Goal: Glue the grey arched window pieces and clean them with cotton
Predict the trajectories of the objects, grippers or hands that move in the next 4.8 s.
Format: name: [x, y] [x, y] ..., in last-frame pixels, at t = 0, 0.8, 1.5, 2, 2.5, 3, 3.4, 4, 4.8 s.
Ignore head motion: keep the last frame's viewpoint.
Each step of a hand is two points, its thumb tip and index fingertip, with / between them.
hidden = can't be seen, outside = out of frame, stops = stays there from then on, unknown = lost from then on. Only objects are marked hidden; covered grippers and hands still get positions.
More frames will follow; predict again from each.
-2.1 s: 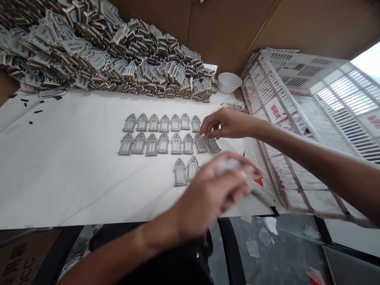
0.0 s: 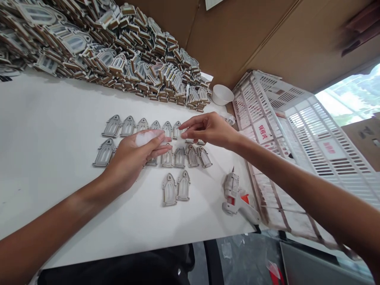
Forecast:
stack of translucent white sheets: [147, 139] [150, 141] [154, 146] [141, 133] [140, 136] [141, 136] [145, 139] [149, 142] [152, 144]
left hand: [165, 135]/[164, 134] [169, 138]/[166, 138] [184, 148]/[172, 144] [158, 128]/[155, 131] [161, 132]/[155, 128] [163, 133]/[156, 129] [168, 137]/[161, 132] [171, 139]/[166, 139] [169, 140]/[168, 139]
right hand: [179, 139]/[179, 133] [182, 154]/[181, 153] [177, 147]/[172, 138] [175, 139]/[176, 136] [173, 153]/[170, 151] [171, 154]/[166, 151] [171, 140]/[167, 138] [190, 119]/[190, 119] [202, 133]/[202, 133]

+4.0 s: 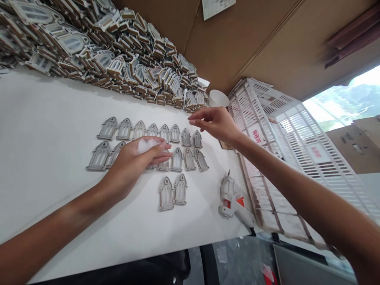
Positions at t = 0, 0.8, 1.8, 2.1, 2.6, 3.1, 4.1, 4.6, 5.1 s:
stack of translucent white sheets: [147, 146] [150, 147] [153, 152] stops
left hand: [169, 142]/[164, 142] [168, 143]/[166, 142] [178, 150]/[168, 146] [177, 151]/[168, 147] [177, 150]/[168, 147] [177, 151]/[169, 147] stops
right hand: [188, 123]/[188, 123] [200, 137]/[199, 136] [194, 123]/[192, 122] [199, 127]/[196, 127] [202, 127]/[198, 128] [202, 127]/[198, 128] [191, 127]/[190, 127] [190, 133]/[187, 133] [190, 133]/[186, 133]

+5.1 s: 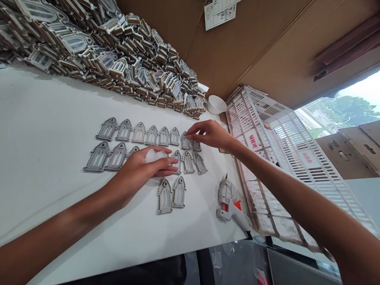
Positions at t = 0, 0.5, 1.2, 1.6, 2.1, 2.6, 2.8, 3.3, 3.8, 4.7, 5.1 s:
stack of translucent white sheets: [156, 156] [157, 157] [154, 156] [154, 156] [154, 157] [149, 155] [151, 156] [151, 156] [157, 157] [92, 194] [77, 206]
left hand: [178, 156]/[169, 151] [178, 156]/[176, 156] [179, 154]/[172, 154] [180, 155]/[173, 155] [179, 155]/[172, 155] [175, 149]/[171, 153] [175, 149]/[172, 155] [175, 150]/[173, 156] [172, 151]/[173, 155] [118, 184]/[133, 175] [103, 192]/[116, 183]
right hand: [189, 136]/[186, 136] [178, 146]/[176, 145] [197, 134]/[185, 132] [196, 139]/[186, 138] [196, 139]/[186, 139] [175, 132]/[175, 132] [173, 132]/[175, 132] [173, 133]/[175, 132] [178, 123]/[179, 124] [162, 153]/[164, 151] [147, 157]/[149, 155]

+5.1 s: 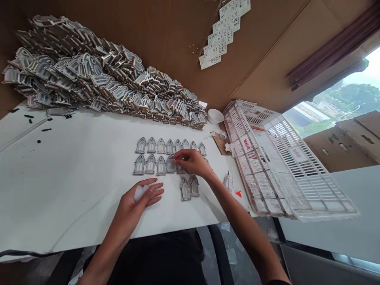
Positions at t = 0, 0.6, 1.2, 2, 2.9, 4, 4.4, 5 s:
stack of translucent white sheets: [141, 192] [146, 191] [152, 189] [141, 191] [127, 193] [126, 194] [121, 193] [126, 192]
left hand: [156, 183]/[155, 181] [162, 182]/[158, 180] [167, 181]/[160, 176] [153, 183]/[150, 178] [143, 183]/[137, 178] [140, 185]/[138, 177] [131, 182]/[133, 178] [125, 183]/[133, 178]
right hand: [172, 162]/[172, 160] [172, 162]/[172, 159] [170, 173]/[167, 171] [163, 164]/[163, 164] [153, 167]/[150, 165] [141, 183]/[135, 180] [142, 162]/[139, 162] [139, 164]/[136, 163]

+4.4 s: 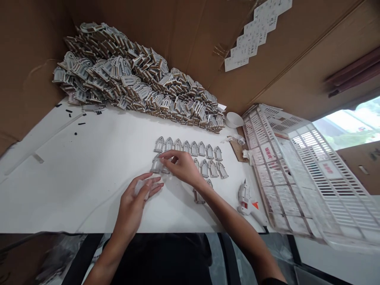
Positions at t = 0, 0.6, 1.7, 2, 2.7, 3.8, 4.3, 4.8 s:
left hand: [152, 178]/[151, 174] [147, 178]/[152, 174] [144, 178]/[150, 173] [144, 178]/[150, 173] [155, 180]/[152, 170] stops
right hand: [161, 160]/[158, 159] [158, 161]/[155, 160] [160, 166]/[156, 163] [171, 164]/[168, 161] [157, 168]/[153, 164] [155, 173]/[149, 168] [165, 157]/[158, 155] [172, 143]/[168, 141]

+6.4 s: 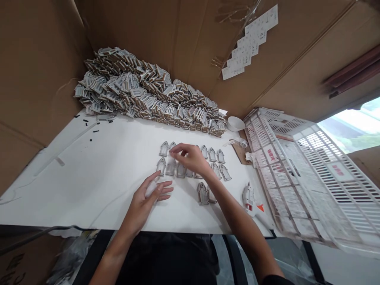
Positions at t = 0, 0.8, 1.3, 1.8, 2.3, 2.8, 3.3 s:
right hand: [172, 154]/[169, 154] [183, 142]/[181, 142] [177, 142]/[173, 141] stops

